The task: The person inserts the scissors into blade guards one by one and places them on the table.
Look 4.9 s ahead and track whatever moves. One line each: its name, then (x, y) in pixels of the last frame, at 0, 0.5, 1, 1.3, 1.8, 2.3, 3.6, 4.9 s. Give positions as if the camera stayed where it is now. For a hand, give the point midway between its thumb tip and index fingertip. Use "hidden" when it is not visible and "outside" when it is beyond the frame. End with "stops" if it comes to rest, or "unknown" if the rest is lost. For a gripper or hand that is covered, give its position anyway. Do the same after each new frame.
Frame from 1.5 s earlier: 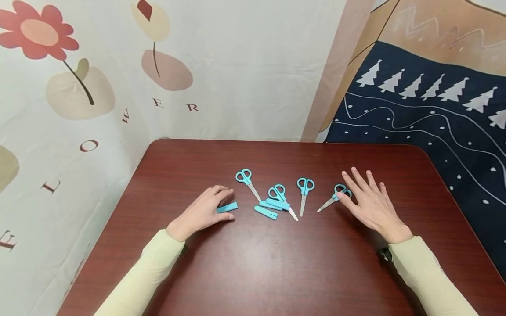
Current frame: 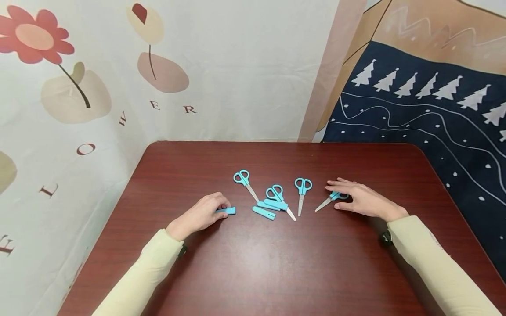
blue-handled scissors: (333, 197) (334, 200) (337, 201) (338, 199) (333, 200) (324, 201) (301, 207) (298, 207)
blue blade guard: (225, 212) (225, 211) (225, 212) (227, 210) (233, 207) (241, 203) (259, 205) (263, 206)
left hand: (221, 214) (221, 214) (221, 214) (223, 212) (230, 208) (238, 205) (253, 208) (258, 209)
right hand: (324, 198) (329, 203) (331, 204) (332, 203) (327, 203) (317, 205) (295, 211) (292, 210)

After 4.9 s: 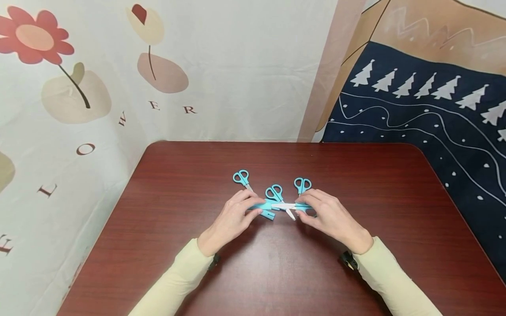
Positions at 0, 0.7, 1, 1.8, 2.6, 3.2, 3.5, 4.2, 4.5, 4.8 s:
blue-handled scissors: (297, 206) (294, 207) (292, 207) (289, 208) stops
right hand: (291, 209) (287, 210) (285, 211) (283, 211) (281, 212) stops

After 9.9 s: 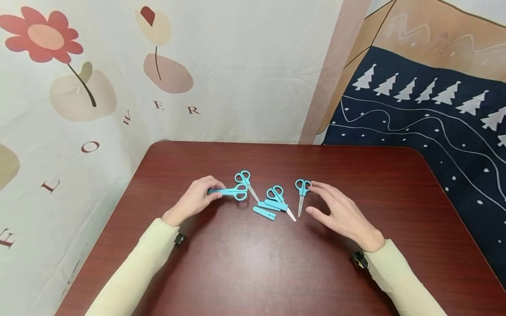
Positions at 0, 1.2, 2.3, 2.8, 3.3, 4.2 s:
blue-handled scissors: (302, 195) (302, 195) (302, 195) (302, 194) (303, 197) (314, 201)
left hand: (216, 193) (210, 193) (218, 198) (221, 203) (227, 205) (253, 208)

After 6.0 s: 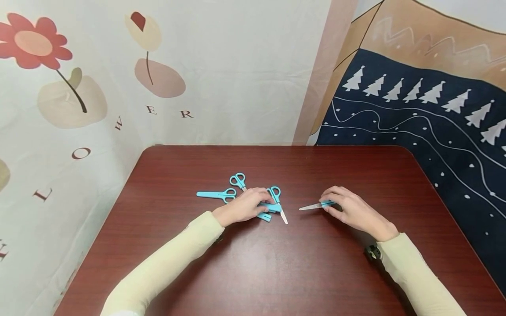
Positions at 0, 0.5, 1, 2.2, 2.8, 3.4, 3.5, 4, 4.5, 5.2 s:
blue-handled scissors: (322, 205) (316, 202) (308, 201) (294, 204) (291, 206) (289, 207) (288, 207) (286, 208) stops
blue blade guard: (270, 207) (263, 201) (252, 202) (248, 204) (252, 207) (254, 208) (254, 208) (256, 208) (257, 208) (260, 208)
left hand: (264, 208) (257, 203) (246, 203) (241, 207) (244, 209) (246, 210) (246, 210) (248, 210) (249, 210) (252, 210)
right hand: (316, 208) (310, 206) (302, 206) (289, 207) (286, 210) (284, 210) (283, 211) (280, 210) (278, 211) (276, 212)

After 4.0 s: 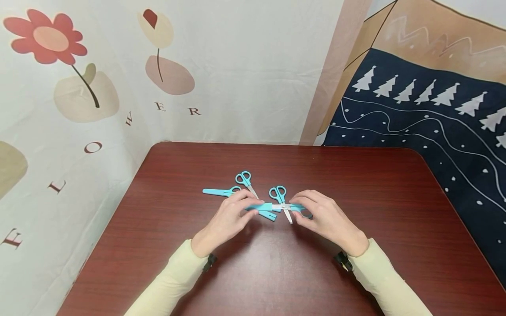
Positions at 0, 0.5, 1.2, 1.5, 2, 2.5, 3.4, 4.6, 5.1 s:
blue-handled scissors: (292, 207) (290, 207) (289, 207) (288, 208) (288, 209) (288, 208) (284, 212) (274, 211) (248, 213)
blue blade guard: (262, 206) (263, 206) (266, 207) (266, 208) (268, 208) (269, 208) (269, 212) (261, 210) (235, 210)
left hand: (253, 208) (255, 208) (258, 209) (258, 209) (260, 210) (261, 210) (265, 214) (255, 214) (231, 213)
right hand: (286, 210) (284, 210) (281, 211) (280, 210) (280, 211) (279, 212) (276, 214) (272, 209) (288, 203)

